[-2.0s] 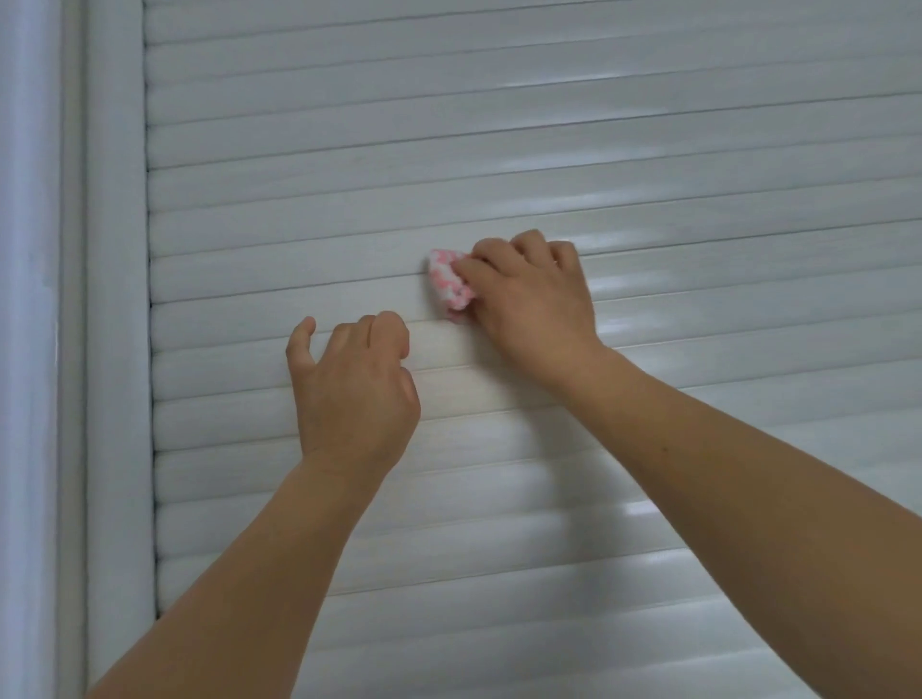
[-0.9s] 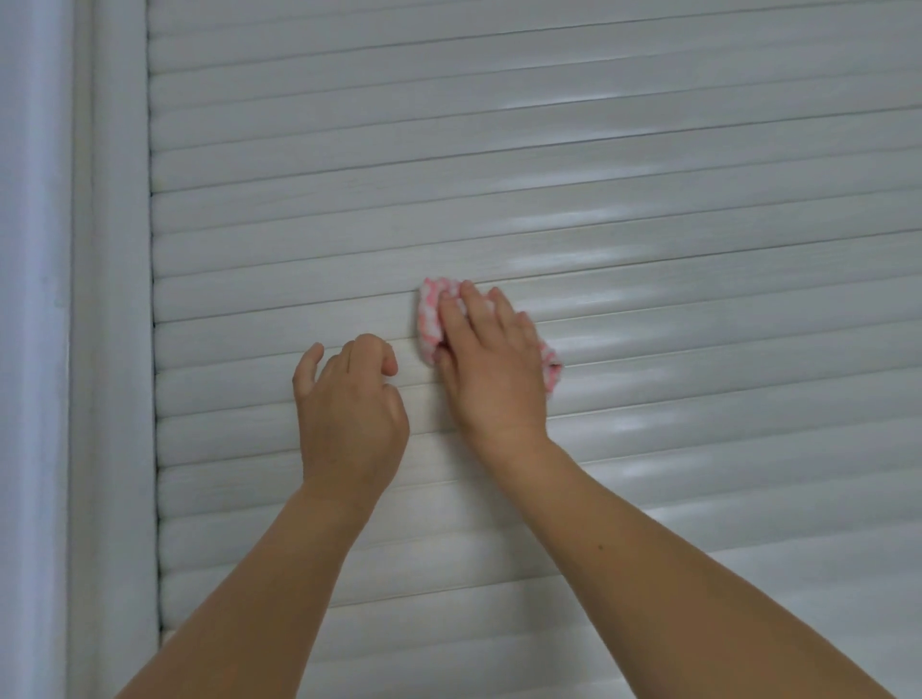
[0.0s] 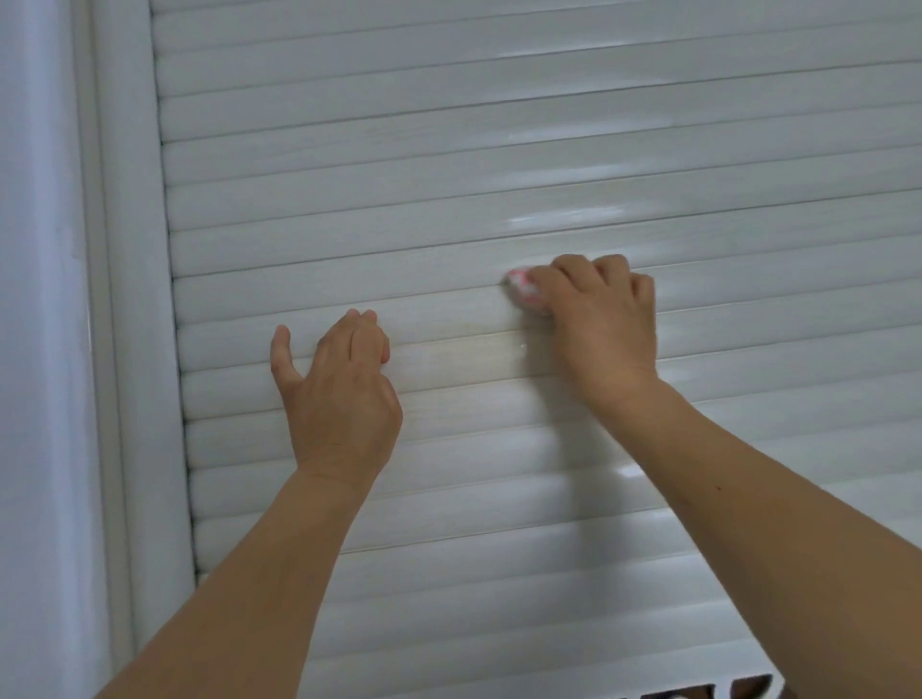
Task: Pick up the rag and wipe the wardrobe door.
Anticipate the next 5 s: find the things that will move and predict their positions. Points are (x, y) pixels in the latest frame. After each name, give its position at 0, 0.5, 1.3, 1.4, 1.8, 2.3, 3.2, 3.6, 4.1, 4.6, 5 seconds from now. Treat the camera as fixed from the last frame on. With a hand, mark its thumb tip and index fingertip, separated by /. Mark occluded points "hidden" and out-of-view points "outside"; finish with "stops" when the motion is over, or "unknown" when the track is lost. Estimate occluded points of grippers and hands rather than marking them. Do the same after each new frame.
pink and white rag: (527, 287) (552, 288) (368, 346) (371, 348) (460, 339) (542, 330) (650, 325) (568, 337) (422, 406) (669, 372) (715, 366)
left hand: (356, 386)/(381, 362) (356, 393)/(379, 342) (329, 419)/(319, 360) (338, 418)/(319, 360) (342, 417)/(315, 359) (357, 411)/(314, 348) (369, 401)/(311, 350) (375, 398)/(321, 344) (359, 403)/(319, 348) (366, 404)/(319, 349) (443, 426)/(425, 355)
right hand: (545, 343)/(529, 288) (581, 319)/(564, 282) (383, 375)/(365, 333) (398, 376)/(370, 328) (493, 363)/(464, 327) (559, 345)/(543, 308) (685, 349)/(662, 303) (581, 375)/(577, 325) (447, 423)/(425, 391) (698, 399)/(674, 354) (743, 390)/(735, 338)

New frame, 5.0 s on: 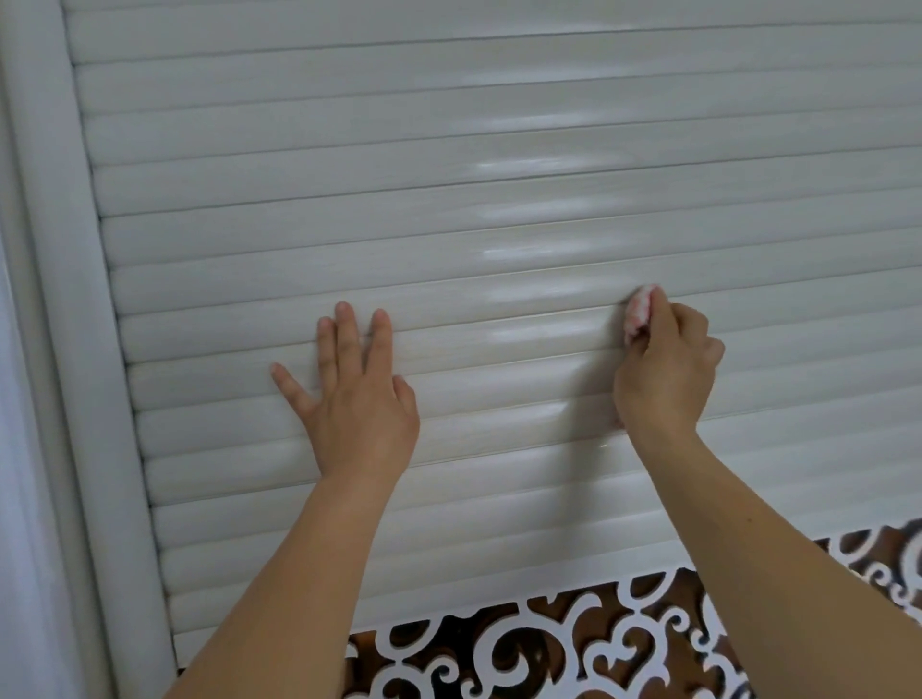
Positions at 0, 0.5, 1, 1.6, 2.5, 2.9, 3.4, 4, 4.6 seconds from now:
pink and white rag: (638, 314) (656, 311) (645, 290) (582, 257) (662, 364) (556, 398) (481, 470) (369, 570) (338, 577)
left hand: (388, 368)/(370, 300) (388, 380)/(370, 306) (399, 379)/(372, 308) (371, 388)/(370, 302) (394, 407)/(376, 327) (373, 414)/(359, 328) (357, 413)/(367, 328) (281, 410)/(331, 349) (283, 408)/(328, 352)
right hand: (659, 335)/(658, 289) (684, 286)/(690, 273) (638, 303)/(655, 269) (603, 284)/(596, 235) (681, 388)/(670, 349) (574, 431)/(567, 380) (512, 491)/(485, 454) (417, 587)/(358, 561) (385, 590)/(332, 569)

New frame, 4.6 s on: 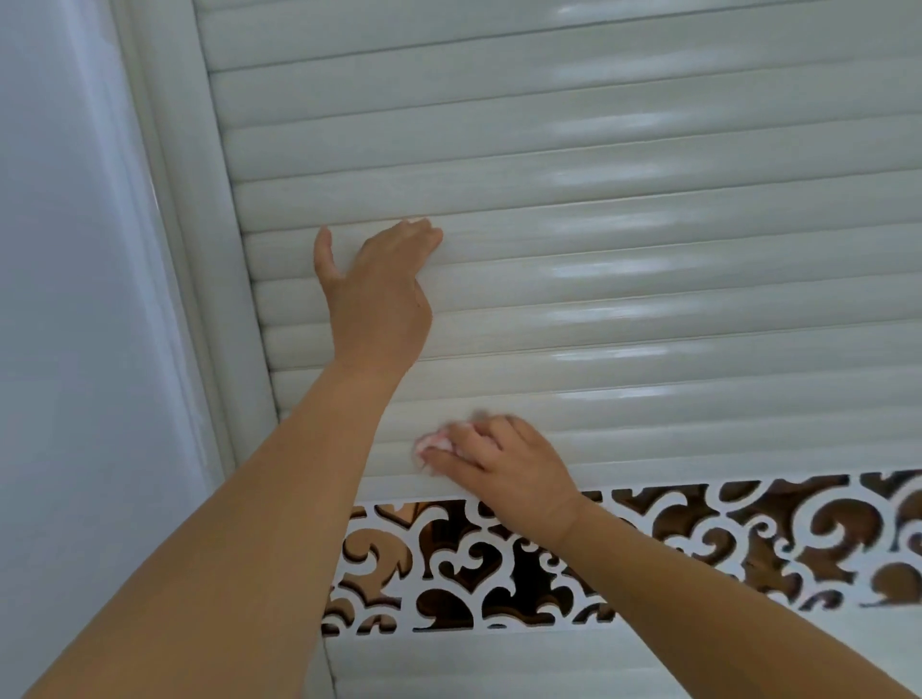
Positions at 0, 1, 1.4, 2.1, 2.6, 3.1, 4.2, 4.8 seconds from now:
pink and white rag: (435, 448) (647, 341) (885, 315) (879, 295) (864, 243) outside outside (899, 373)
left hand: (390, 282)/(432, 229) (629, 314)/(643, 244) (635, 322)/(629, 257) (795, 319)/(818, 235) (840, 305)/(796, 245) (881, 321)/(819, 238) (868, 310)/(810, 239) (845, 308)/(814, 239)
right hand: (477, 465)/(431, 440) (664, 391)/(662, 325) (867, 332)/(874, 320) (903, 300)/(865, 289) (904, 274)/(878, 225) outside outside (895, 423)/(921, 349)

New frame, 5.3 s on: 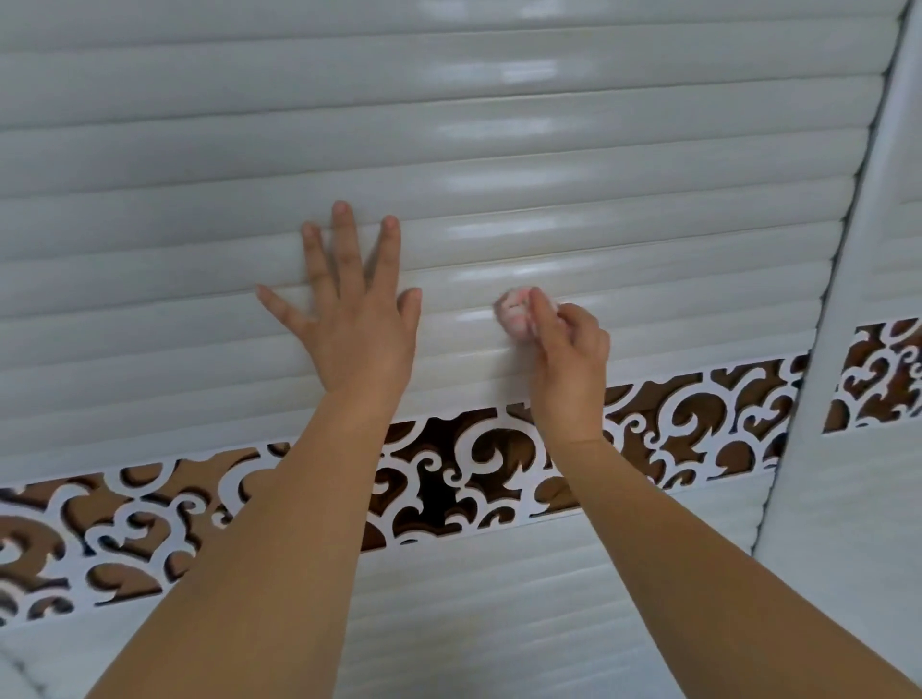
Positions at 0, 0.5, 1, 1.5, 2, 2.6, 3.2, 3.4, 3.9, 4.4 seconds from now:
pink and white rag: (519, 313) (430, 335) (510, 354) (455, 416) (462, 490) (463, 520) (531, 506) (504, 536) (586, 502) (697, 498)
left hand: (412, 284)/(386, 213) (367, 355)/(370, 287) (348, 427)/(350, 362) (393, 475)/(402, 427) (407, 492)/(409, 448) (420, 528)/(421, 493) (457, 540)/(475, 513) (465, 543)/(479, 512) stops
right hand: (540, 334)/(524, 298) (437, 353)/(431, 327) (538, 386)/(526, 336) (476, 435)/(459, 401) (475, 496)/(458, 472) (470, 540)/(458, 510) (543, 519)/(547, 487) (514, 542)/(505, 518) (583, 515)/(583, 483) (704, 523)/(714, 487)

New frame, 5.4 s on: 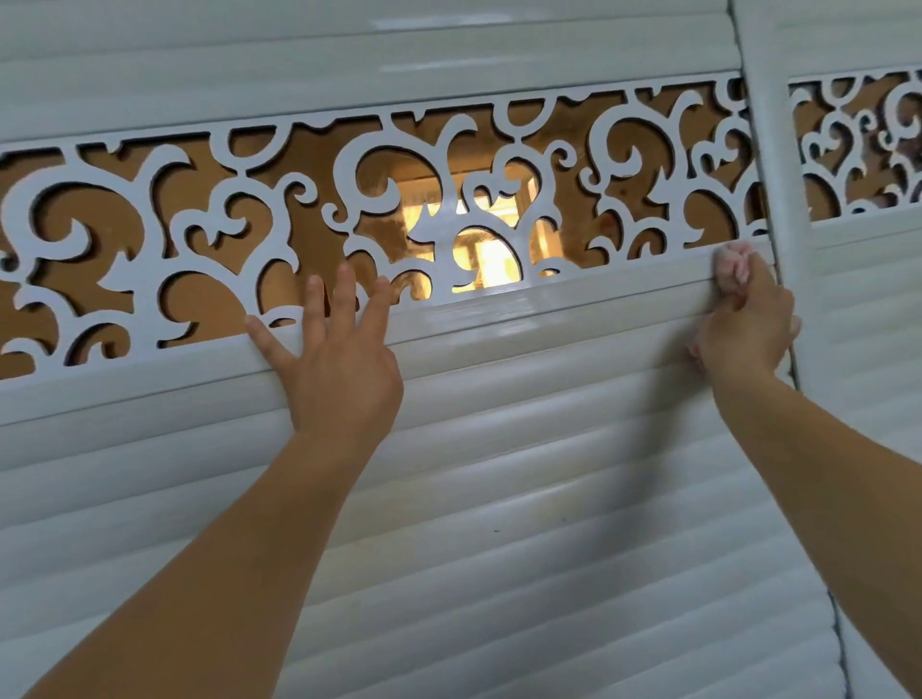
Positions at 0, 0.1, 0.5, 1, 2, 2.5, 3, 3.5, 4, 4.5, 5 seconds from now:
pink and white rag: (733, 270) (706, 273) (510, 308) (295, 366) (130, 396) outside outside outside outside outside outside
left hand: (374, 330)/(374, 259) (375, 330)/(376, 258) (365, 346)/(368, 276) (236, 407)/(236, 336) outside/(1, 426) outside outside outside outside outside outside
right hand: (734, 303)/(727, 265) (719, 311)/(720, 267) (522, 354)/(524, 292) (320, 373)/(297, 325) (175, 463)/(133, 378) outside outside outside outside outside outside

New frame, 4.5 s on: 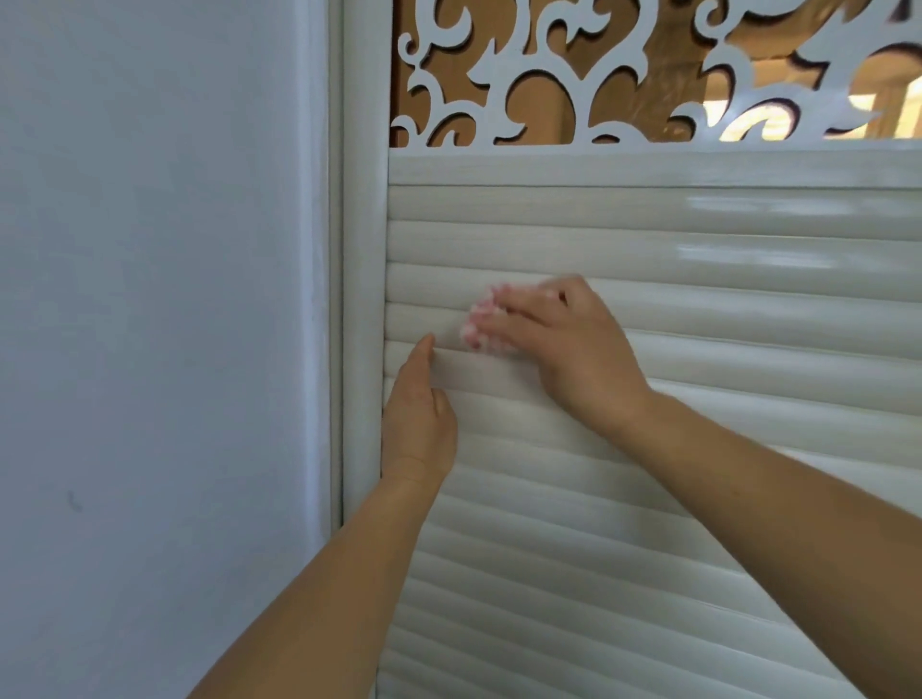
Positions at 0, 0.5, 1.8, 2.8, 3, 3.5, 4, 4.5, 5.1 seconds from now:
pink and white rag: (493, 321) (519, 327) (808, 356) (876, 323) outside (834, 310) outside (785, 376) outside
left hand: (422, 389)/(423, 330) (442, 391)/(434, 321) (512, 398)/(541, 308) (535, 405)/(544, 312) (539, 405)/(543, 313) (733, 386)/(775, 295) (713, 388)/(788, 295) (707, 384)/(778, 296) (681, 386)/(780, 298)
right hand: (518, 316)/(483, 318) (518, 363)/(492, 353) (807, 419)/(828, 343) (889, 336)/outside outside (802, 366)/(835, 273) outside (757, 459)/(775, 371) outside

